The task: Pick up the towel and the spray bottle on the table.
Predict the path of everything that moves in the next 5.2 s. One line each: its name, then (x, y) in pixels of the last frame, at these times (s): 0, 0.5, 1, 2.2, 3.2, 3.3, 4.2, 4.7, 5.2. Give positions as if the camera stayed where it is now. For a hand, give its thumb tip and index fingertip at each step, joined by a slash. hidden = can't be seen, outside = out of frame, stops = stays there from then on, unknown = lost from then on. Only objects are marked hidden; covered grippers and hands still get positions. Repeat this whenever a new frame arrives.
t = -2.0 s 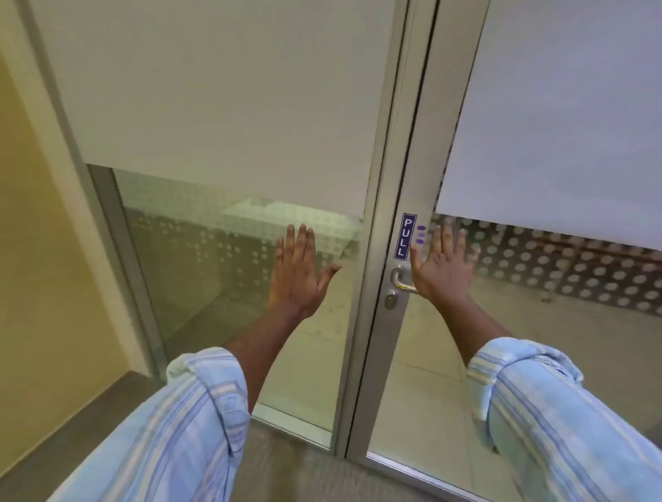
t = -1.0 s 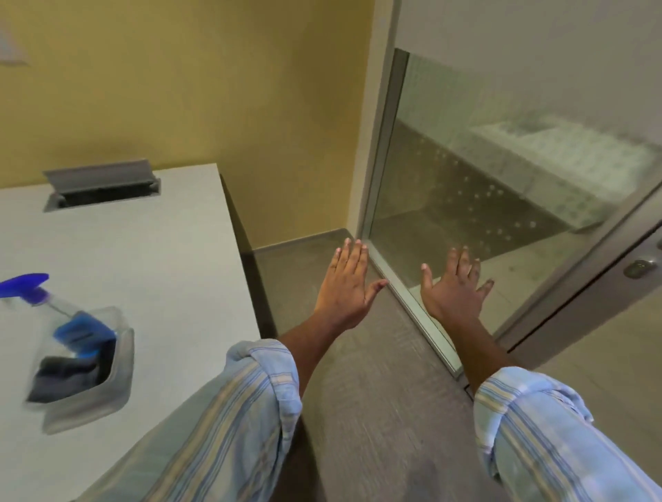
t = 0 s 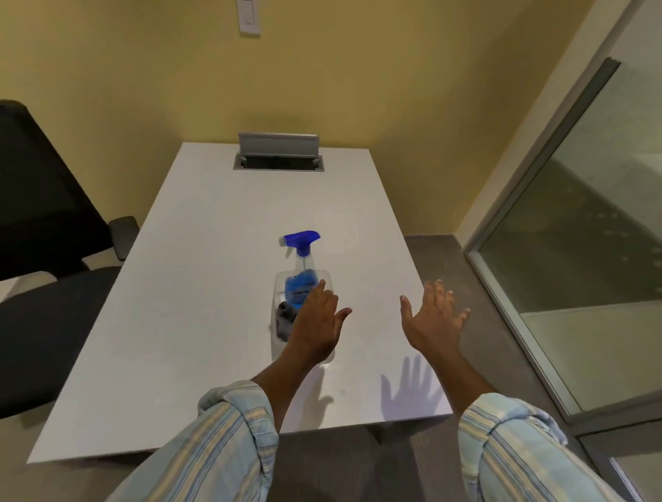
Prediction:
gray towel with black trim: (287, 321) (287, 321) (287, 321) (304, 323) (305, 309) (306, 306) (299, 312) (281, 310) (263, 308)
left hand: (345, 309)/(335, 312) (291, 319)/(300, 320) (280, 327)/(282, 327) (287, 317)/(279, 311) (274, 305)/(271, 310) (273, 305)/(274, 312) (261, 299)/(281, 305) (240, 296)/(265, 300) (220, 294)/(246, 295)
right hand: (405, 298)/(430, 284) (366, 307)/(385, 294) (339, 320)/(351, 311) (323, 322)/(329, 317) (330, 301)/(341, 297) (333, 299)/(340, 293) (339, 314)/(326, 305) (324, 294)/(331, 295) (287, 267)/(303, 252)

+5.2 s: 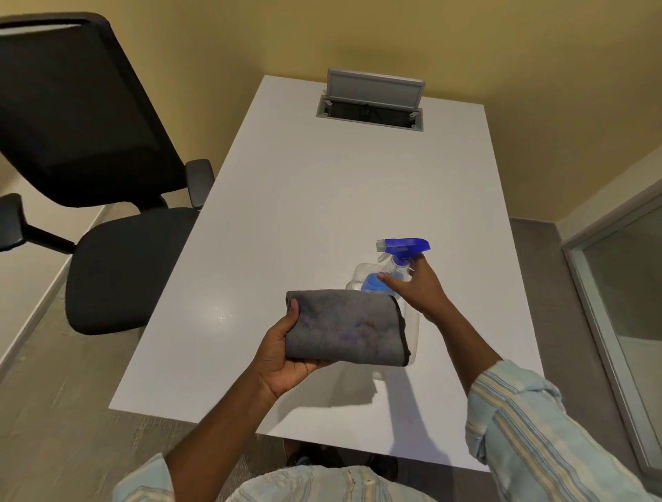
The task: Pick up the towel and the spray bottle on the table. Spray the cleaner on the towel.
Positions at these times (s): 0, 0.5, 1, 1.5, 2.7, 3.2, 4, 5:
gray towel with black trim: (346, 327) (338, 328) (331, 315) (354, 306) (353, 317) (345, 317) (346, 320) (351, 321)
blue spray bottle: (393, 269) (393, 270) (441, 270) (470, 289) (448, 318) (441, 314) (448, 312) (468, 320)
left hand: (300, 304)/(330, 308) (304, 321)/(309, 310) (293, 308)/(301, 295) (314, 298)/(323, 286) (321, 310)/(326, 297) (309, 307)/(319, 296) stops
right hand: (378, 274)/(398, 253) (385, 264)/(396, 254) (425, 243)/(434, 231) (447, 285)/(440, 271) (414, 327)/(408, 315) (394, 314)/(407, 310) (401, 310)/(423, 309) (426, 323)/(431, 313)

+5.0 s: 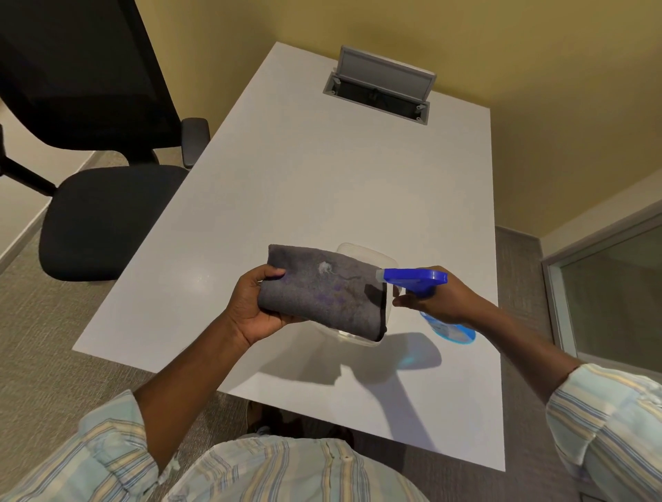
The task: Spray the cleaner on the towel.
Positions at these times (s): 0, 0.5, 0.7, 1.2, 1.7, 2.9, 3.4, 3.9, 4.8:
gray towel with black trim: (324, 291) (323, 295) (325, 299) (315, 290) (291, 282) (275, 282) (277, 277) (277, 279) (279, 283)
blue spray bottle: (435, 304) (439, 309) (435, 306) (430, 299) (417, 275) (363, 251) (369, 253) stops
left hand: (285, 274)/(298, 267) (286, 278)/(299, 271) (290, 281)/(303, 275) (279, 272)/(292, 266) (253, 267)/(267, 259) (239, 266)/(250, 264) (243, 262)/(254, 258) (242, 263)/(254, 259) (245, 269)/(255, 264)
right hand: (396, 301)/(402, 293) (390, 296)/(399, 288) (385, 293)/(405, 290) (392, 285)/(403, 282) (396, 257)/(396, 245) (349, 244)/(347, 230) (362, 239)/(363, 229) (360, 238)/(366, 228) (361, 242)/(367, 224)

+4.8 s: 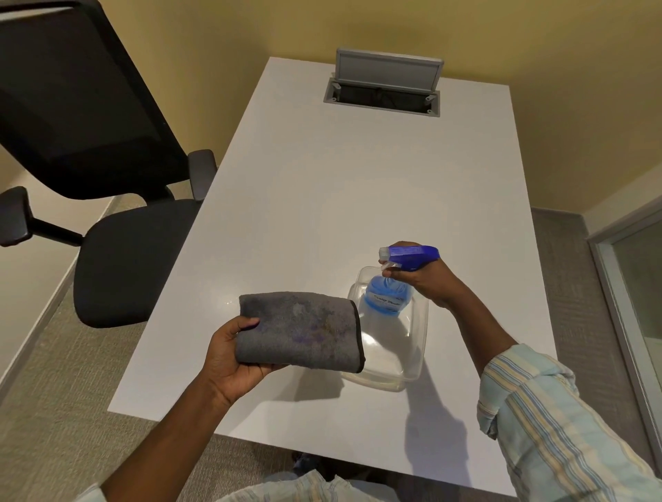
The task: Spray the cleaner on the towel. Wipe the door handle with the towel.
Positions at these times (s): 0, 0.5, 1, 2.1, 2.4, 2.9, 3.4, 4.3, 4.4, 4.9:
gray towel with black trim: (300, 331) (300, 331) (301, 334) (341, 341) (370, 355) (459, 403) outside outside outside outside
left hand: (262, 323)/(272, 312) (261, 322)/(271, 312) (262, 325)/(273, 315) (297, 322)/(315, 314) (327, 327)/(349, 317) (408, 343)/(429, 341) (565, 447)/(577, 459) outside outside outside
right hand: (384, 273)/(388, 251) (386, 268)/(395, 251) (383, 269)/(394, 252) (430, 329)/(430, 327) (439, 358)/(435, 358) (533, 449)/(521, 430) outside outside outside outside

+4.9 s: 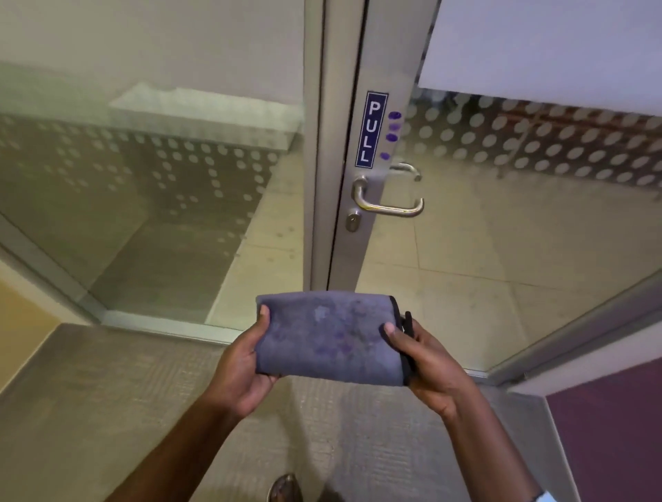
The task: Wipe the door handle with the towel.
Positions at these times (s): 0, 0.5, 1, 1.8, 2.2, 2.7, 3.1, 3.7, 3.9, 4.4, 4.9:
gray towel with black trim: (330, 337) (377, 248) (406, 229) (480, 194) (444, 159) (404, 120) (401, 119) (401, 122) (398, 128) (388, 155) (383, 173)
left hand: (268, 307)/(298, 312) (311, 232)/(340, 234) (345, 220)/(362, 225) (324, 113)/(324, 117) unknown
right hand: (381, 330)/(372, 316) (486, 252)/(422, 234) (429, 232)/(412, 231) (459, 189)/(475, 184) unknown

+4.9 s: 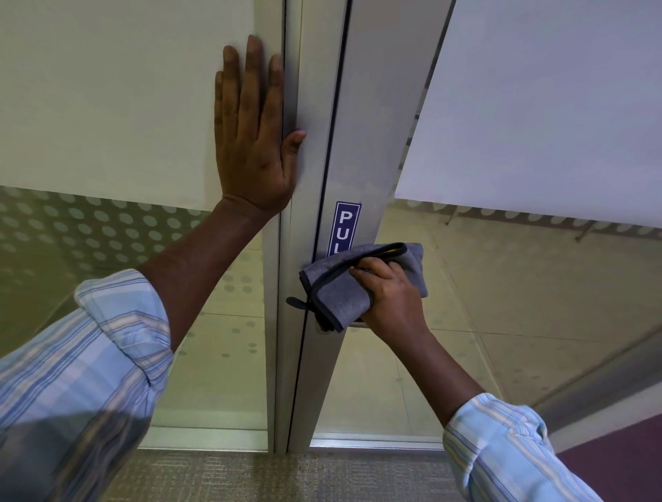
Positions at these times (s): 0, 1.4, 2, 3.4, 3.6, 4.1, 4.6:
gray towel with black trim: (360, 282) (506, 229) (395, 241) (375, 292) (389, 290) (459, 301) (416, 309)
right hand: (350, 301)/(352, 273) (509, 242)/(523, 223) (373, 246)/(385, 218) (360, 306)/(355, 283) (382, 305)/(377, 274) (467, 328)/(463, 304) (424, 321)/(419, 316)

